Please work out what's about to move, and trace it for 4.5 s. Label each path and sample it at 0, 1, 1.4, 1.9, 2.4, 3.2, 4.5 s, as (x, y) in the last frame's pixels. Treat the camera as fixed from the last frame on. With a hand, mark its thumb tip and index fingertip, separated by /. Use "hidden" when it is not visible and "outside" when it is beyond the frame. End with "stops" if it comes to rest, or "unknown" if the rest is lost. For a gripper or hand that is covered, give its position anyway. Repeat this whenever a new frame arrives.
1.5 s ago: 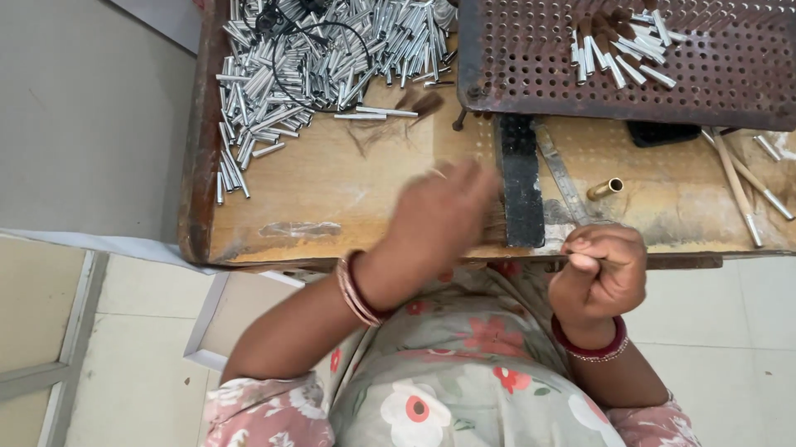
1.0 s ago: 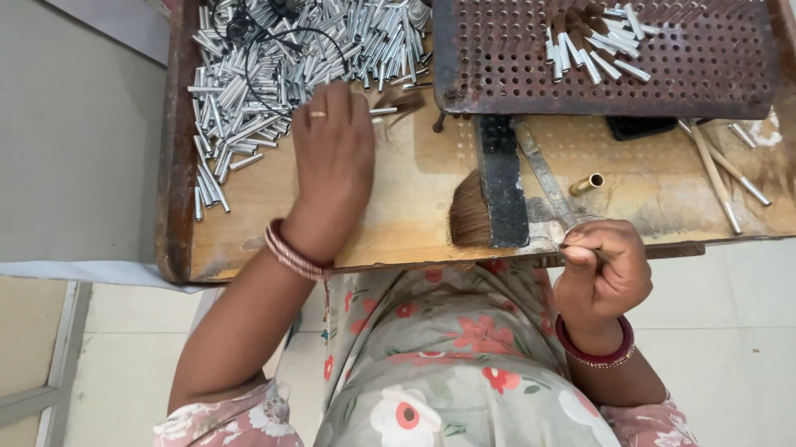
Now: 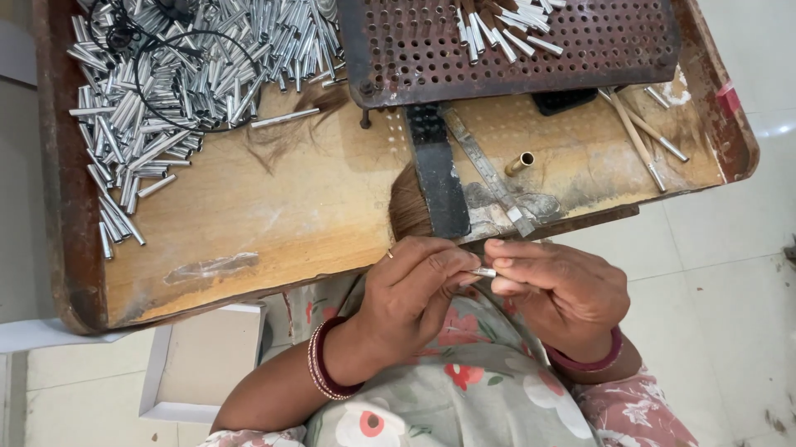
silver metal ferrule: (484, 272) (474, 273) (511, 250) (387, 205) (355, 215) (398, 232) (454, 289)
wooden rod with metal tips: (636, 139) (636, 139) (636, 139) (635, 129) (684, 165) (472, 257) (565, 168)
tuft of brown bristles: hidden (498, 273) hidden hidden hidden (373, 220) hidden
left hand: (457, 273)/(468, 257) (466, 277)/(465, 266) (388, 231)/(399, 208) (397, 213)/(391, 205) (362, 217)/(356, 208) (400, 240)/(399, 233) (435, 274)/(442, 268)
right hand: (496, 276)/(510, 263) (502, 346)/(515, 242) (511, 262)/(520, 245) (616, 136)/(630, 128) (674, 206)/(692, 211) (498, 259)/(508, 252) (470, 301)/(481, 282)

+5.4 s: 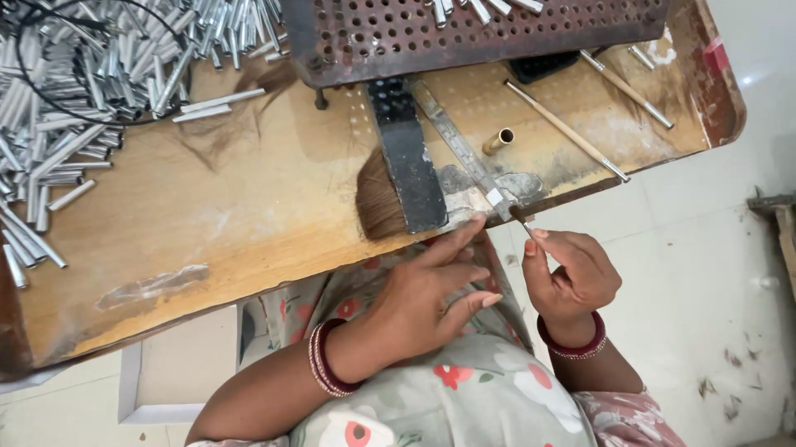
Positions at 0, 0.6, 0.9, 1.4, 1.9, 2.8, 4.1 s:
silver metal ferrule: (530, 232) (524, 219) (562, 30) hidden hidden hidden hidden
tuft of brown bristles: (519, 216) (513, 206) (536, 5) hidden hidden hidden hidden
tuft of brown bristles: hidden hidden hidden hidden hidden (439, 246) (513, 114)
left hand: (490, 298)/(487, 271) (494, 293)/(482, 267) (394, 226)/(375, 187) (386, 267)/(325, 163) (374, 248)/(362, 216) (434, 257)/(429, 263) (359, 172)/(307, 126)
right hand: (531, 238)/(540, 233) (532, 224)/(537, 219) (563, 71)/(576, 56) (412, 233)/(419, 215) (390, 220)/(400, 214) (443, 261)/(455, 239) (489, 178)/(539, 84)

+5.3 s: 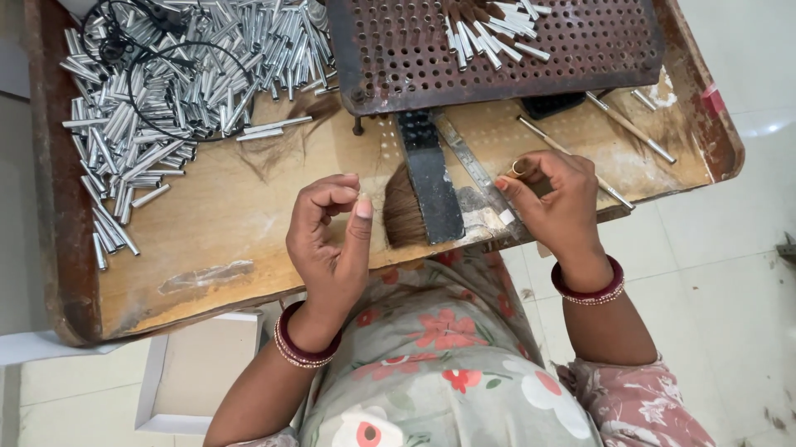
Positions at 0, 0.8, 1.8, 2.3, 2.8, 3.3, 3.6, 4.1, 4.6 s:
silver metal ferrule: (266, 133) (266, 133) (266, 133) (366, 190) (487, 260) (483, 266) (475, 264) (475, 271) (482, 276)
tuft of brown bristles: (522, 166) (522, 222) (532, 238) (524, 232) (518, 243) (510, 256) (506, 265) (495, 270) hidden
left hand: (364, 202)/(353, 196) (466, 229)/(460, 202) (392, 193)/(389, 181) (297, 145)/(301, 125) (461, 267)/(471, 250) (454, 273)/(466, 254) (447, 269)/(457, 254) (463, 275)/(459, 261) (463, 282)/(464, 267)
right hand: (498, 181)/(518, 171) (557, 218)/(546, 212) (544, 240)/(551, 229) (535, 226)/(537, 224) (523, 259)/(515, 251) (488, 273)/(504, 258) (507, 314)/(519, 233) (502, 357)/(506, 242) (482, 272)/(493, 258)

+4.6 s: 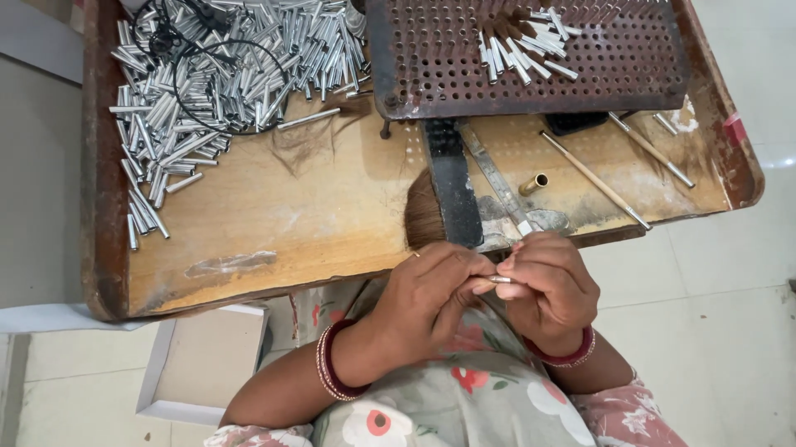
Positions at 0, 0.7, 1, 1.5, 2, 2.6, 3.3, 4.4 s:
silver metal ferrule: (501, 279) (446, 229) (410, 217) (421, 227) (466, 265) (489, 283) (479, 273) (545, 240)
wooden rod with metal tips: (596, 180) (596, 180) (573, 259) (499, 254) (582, 155) stops
tuft of brown bristles: hidden hidden hidden (407, 212) hidden hidden (473, 262) (535, 239)
left hand: (482, 284)/(485, 269) (451, 241)/(450, 231) (417, 222)/(420, 213) (431, 232)/(429, 229) (468, 263)/(474, 249) (470, 268)/(472, 267) (483, 285)/(489, 284) (521, 309)/(500, 286)
right hand: (501, 276)/(513, 263) (582, 180)/(602, 168) (571, 235)/(581, 232) (505, 254)/(518, 250) (499, 263)/(506, 234) (490, 295)/(497, 280) (483, 299)/(494, 291) (556, 263)/(555, 254)

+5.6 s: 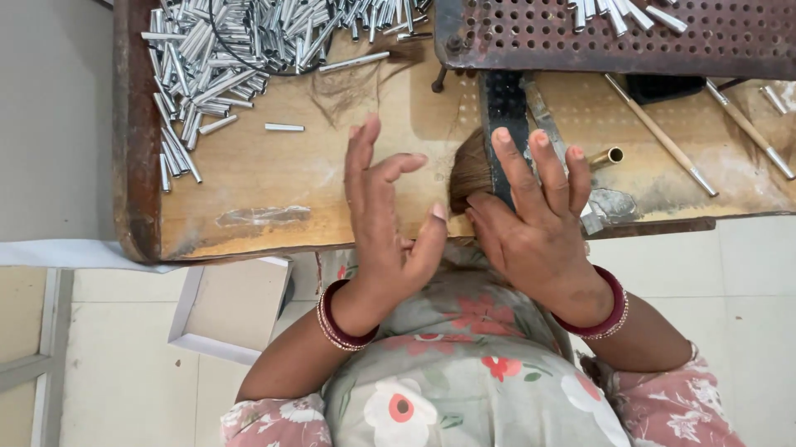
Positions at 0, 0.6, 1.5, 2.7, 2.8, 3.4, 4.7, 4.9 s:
tuft of brown bristles: hidden hidden (575, 226) (635, 144) (635, 144) (622, 164) (629, 175) (609, 210)
left hand: (432, 203)/(407, 160) (459, 208)/(457, 194) (539, 226)/(531, 234) (622, 181)/(682, 56) (595, 188)/(618, 97) (457, 167)/(448, 170) (534, 199)/(525, 173) (585, 214)/(580, 187)
right hand: (473, 210)/(479, 200) (490, 193)/(500, 191) (592, 220)/(592, 209) (599, 193)/(679, 116) (604, 172)/(664, 122) (591, 165)/(615, 154) (651, 171)/(644, 168) (656, 213)/(638, 205)

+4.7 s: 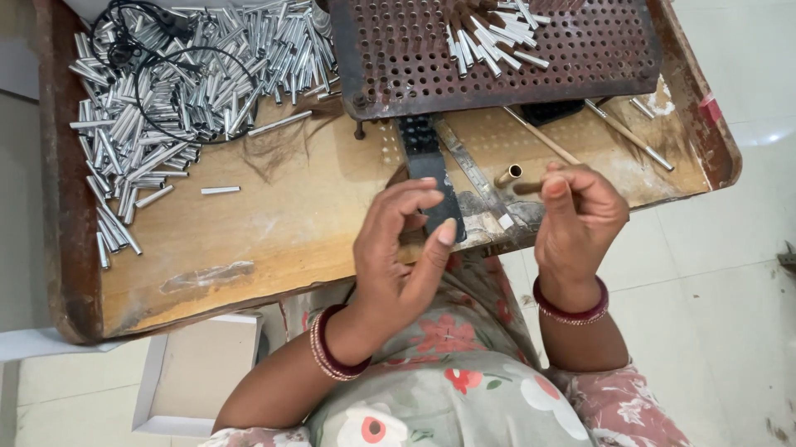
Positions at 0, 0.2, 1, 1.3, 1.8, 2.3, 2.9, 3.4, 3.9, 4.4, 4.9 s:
silver metal ferrule: (220, 190) (220, 190) (220, 190) (238, 187) (446, 236) (473, 263) (475, 268) (465, 263) (471, 272) (437, 253) (388, 219)
wooden rod with metal tips: (556, 149) (556, 149) (556, 149) (556, 149) (556, 149) (556, 149) (556, 149) (556, 149) (556, 149) (558, 148) (481, 257)
tuft of brown bristles: (527, 189) (515, 221) (523, 227) (526, 229) (495, 236) hidden hidden (498, 264) (492, 271) hidden hidden
left hand: (442, 223)/(431, 203) (486, 230)/(481, 207) (463, 237)/(457, 245) (222, 185)/(221, 174) (418, 248)/(451, 224) (452, 261)/(458, 248) (455, 270)/(457, 257) (449, 264)/(447, 254) (462, 274)/(461, 262) (446, 264)/(448, 249) (391, 222)/(395, 208)
right hand: (542, 183)/(541, 181) (549, 219)/(539, 214) (496, 244)/(506, 239) (538, 228)/(544, 219) (508, 237)/(510, 227) (520, 260)/(512, 251) (493, 264)/(504, 257) (490, 309)/(505, 242) (497, 352)/(499, 238) (544, 186)/(548, 179) (501, 254)/(514, 251)

